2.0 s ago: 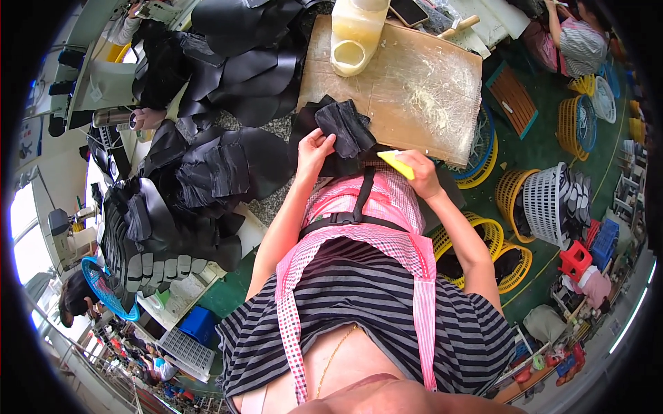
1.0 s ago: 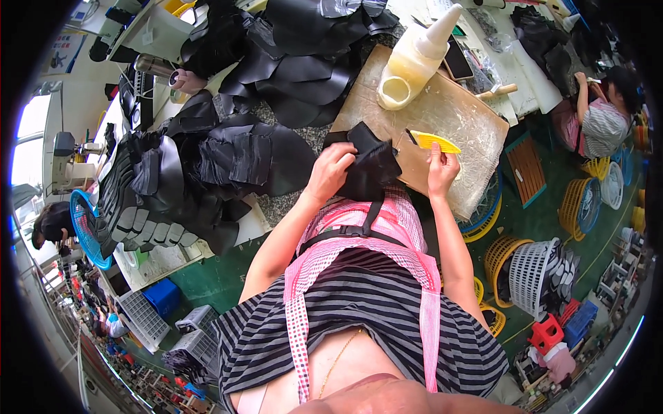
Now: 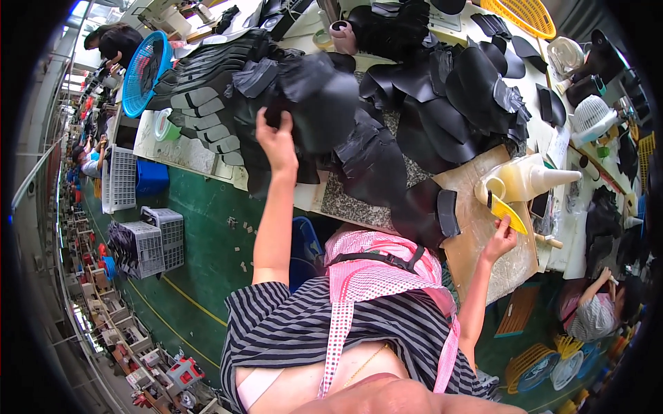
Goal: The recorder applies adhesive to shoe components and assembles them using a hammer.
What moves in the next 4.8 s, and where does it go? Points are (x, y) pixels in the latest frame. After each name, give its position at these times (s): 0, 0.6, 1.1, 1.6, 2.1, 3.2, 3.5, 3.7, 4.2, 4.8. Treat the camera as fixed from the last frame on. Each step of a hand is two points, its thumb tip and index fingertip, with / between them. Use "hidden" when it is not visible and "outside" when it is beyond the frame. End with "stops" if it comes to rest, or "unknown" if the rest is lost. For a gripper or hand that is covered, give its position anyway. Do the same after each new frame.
yellow glue brush: (507, 213) (503, 194) (462, 211) (471, 243) (456, 214) (503, 194) stops
stack of black leather shoe pieces: (313, 98) (267, 87) (267, 87) (267, 87) (267, 87) hidden hidden hidden hidden hidden
black leather shoe upper: (428, 212) (428, 212) (425, 213) (424, 209) (418, 212) (306, 104) (264, 81) stops
left hand: (288, 109)/(279, 104) (406, 195)/(405, 183) (425, 206)/(421, 197) (419, 189)/(415, 165) (415, 191)/(412, 179) (277, 115)/(270, 110) (242, 119)/(214, 115) (279, 104)/(252, 93) (308, 112)/(290, 95) (335, 105)/(337, 95)
right hand: (508, 216)/(504, 213) (499, 198)/(499, 198) (464, 213)/(464, 211) (468, 242)/(467, 240) (458, 216)/(457, 210) (509, 212)/(504, 219) (506, 213)/(500, 218) (521, 175)/(520, 183) (503, 68)/(510, 65) (473, 61)/(480, 51)

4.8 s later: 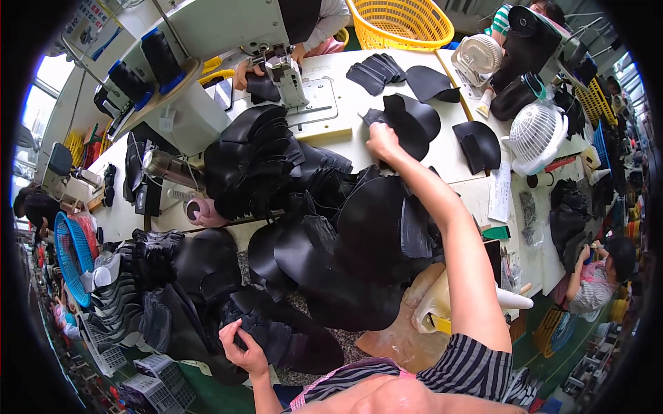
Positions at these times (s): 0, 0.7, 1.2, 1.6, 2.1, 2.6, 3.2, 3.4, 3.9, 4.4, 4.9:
bundle of black leather shoe uppers: (406, 124) (406, 114) (436, 74) (470, 133) (473, 86) (339, 294) (280, 312) (286, 311) (261, 335) (345, 371) (357, 359)
black leather shoe upper: (432, 84) (432, 84) (432, 84) (432, 84) (432, 84) (432, 84) (432, 84) (391, 101) (348, 177) hidden hidden
left hand: (239, 329)/(235, 324) (256, 328)/(256, 324) (257, 325)/(258, 321) (257, 327)/(258, 324) (276, 327)/(269, 315) (307, 334)/(290, 270) (263, 330)/(244, 303) (268, 332)/(248, 305) (258, 366)/(250, 360) (341, 401)/(354, 394) (370, 358)/(354, 344)
right hand: (371, 143)/(375, 121) (370, 118)/(394, 99) (454, 89)/(446, 68) (456, 156)/(462, 139) (485, 94)/(486, 81) (347, 286)/(329, 253) (426, 81)/(439, 72) (394, 89)/(396, 87) (370, 205)/(368, 194) (377, 354)/(365, 348) (448, 315)/(450, 308)

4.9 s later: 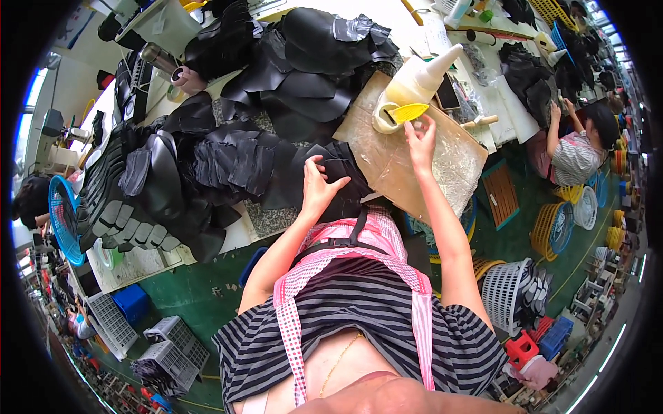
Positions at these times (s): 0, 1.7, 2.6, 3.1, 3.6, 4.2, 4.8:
yellow glue brush: (408, 112) (366, 149) (372, 168) (378, 183) (416, 175) (416, 175) (357, 158)
left hand: (344, 176)/(324, 162) (339, 160)/(337, 169) (331, 165)/(334, 167) (332, 171)/(333, 166) (330, 177)/(339, 174) (324, 182)/(329, 181) (319, 176)/(330, 169)
right hand: (412, 123)/(413, 119) (369, 152)/(368, 149) (375, 170)/(373, 167) (381, 185)/(377, 182) (414, 177)/(412, 178) (414, 177)/(412, 180) (367, 158)/(366, 157)

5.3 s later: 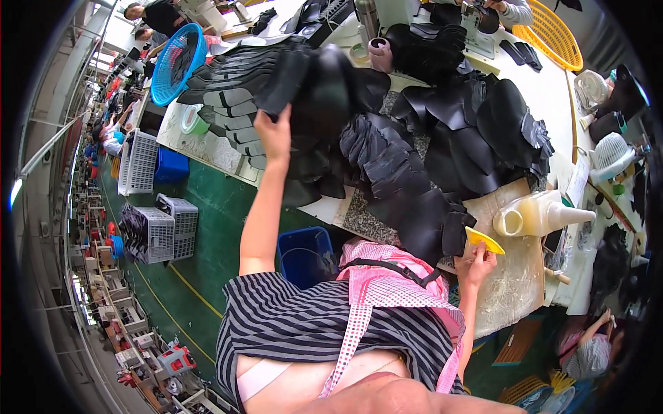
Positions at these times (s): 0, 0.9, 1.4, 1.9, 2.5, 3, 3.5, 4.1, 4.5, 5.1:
yellow glue brush: (484, 241) (468, 238) (465, 267) (462, 231) (466, 204) (467, 241) (514, 227) (464, 240) (474, 223) (461, 263)
left hand: (291, 107)/(282, 98) (445, 218)/(438, 218) (442, 213)/(434, 216) (444, 212)/(435, 215) (427, 207)/(425, 210) (430, 208)/(428, 211) stops
right hand: (482, 241)/(478, 243) (475, 239)/(476, 236) (470, 266)/(469, 262) (469, 237)/(469, 229) (468, 213)/(468, 206) (469, 249)/(470, 242) (513, 230)/(513, 229) (470, 241)/(469, 238) (478, 231)/(478, 225) (463, 264)/(464, 263)

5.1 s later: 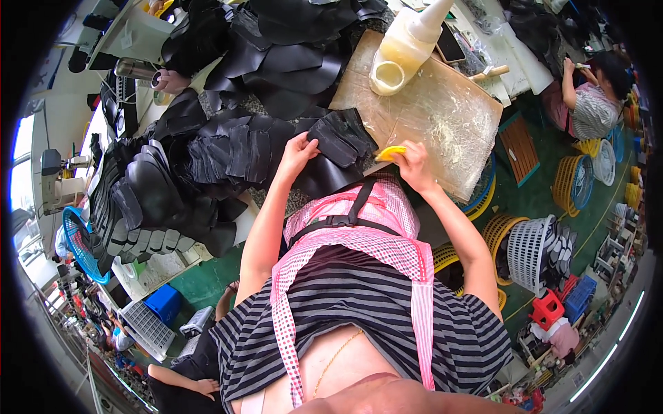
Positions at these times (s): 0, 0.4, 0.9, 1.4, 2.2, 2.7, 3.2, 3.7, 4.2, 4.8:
yellow glue brush: (391, 152) (344, 98) (344, 133) (375, 156) (428, 141) (441, 102) (410, 85) (430, 111) (461, 126) (453, 141)
bundle of black leather shoe uppers: (337, 150) (335, 151) (336, 153) (338, 150) (338, 162) (139, 172) (141, 181) stops
left hand: (317, 140)/(320, 137) (321, 140)/(324, 136) (327, 137)/(329, 142) (325, 145)/(325, 147) (319, 162)/(324, 147) (146, 201)/(134, 210) (156, 213)/(140, 236) (204, 181)/(181, 180) (226, 46)/(220, 36) outside
right hand: (392, 151)/(393, 149) (350, 103)/(350, 101) (357, 129)/(349, 126) (379, 154)/(373, 151) (430, 143)/(431, 143) (440, 105)/(440, 105) (409, 88)/(410, 84) (437, 119)/(429, 105) (460, 127)/(459, 136) (454, 142)/(453, 144)

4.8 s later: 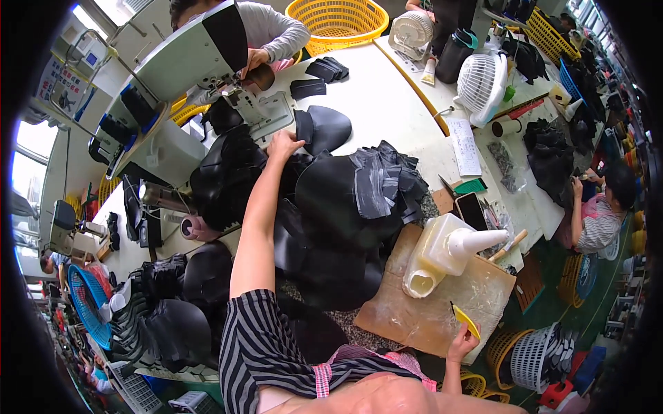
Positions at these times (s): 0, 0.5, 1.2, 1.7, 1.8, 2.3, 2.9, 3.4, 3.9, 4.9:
yellow glue brush: (466, 321) (451, 301) (403, 323) (404, 321) (399, 315) (426, 325) (388, 307) (414, 314) (446, 300) (438, 267)
black leather shoe upper: (321, 128) (286, 191) (369, 334) (377, 327) (376, 326) (376, 328) (376, 327) (371, 325) (182, 349) (182, 349)
left hand: (306, 140)/(296, 140) (205, 187)/(197, 184) (364, 327)/(350, 315) (378, 320)/(359, 310) (378, 319)/(361, 310) (378, 323)/(363, 318) (375, 323)/(366, 317) (377, 322)/(370, 318) (222, 396)/(215, 389) (327, 347)/(316, 332)
right hand: (467, 323)/(466, 323) (451, 305)/(451, 306) (405, 325)/(406, 322) (408, 321)/(406, 318) (402, 315)/(400, 313) (428, 329)/(422, 327) (397, 310)/(392, 307) (423, 319)/(421, 317) (446, 303)/(446, 301) (465, 276)/(470, 269)

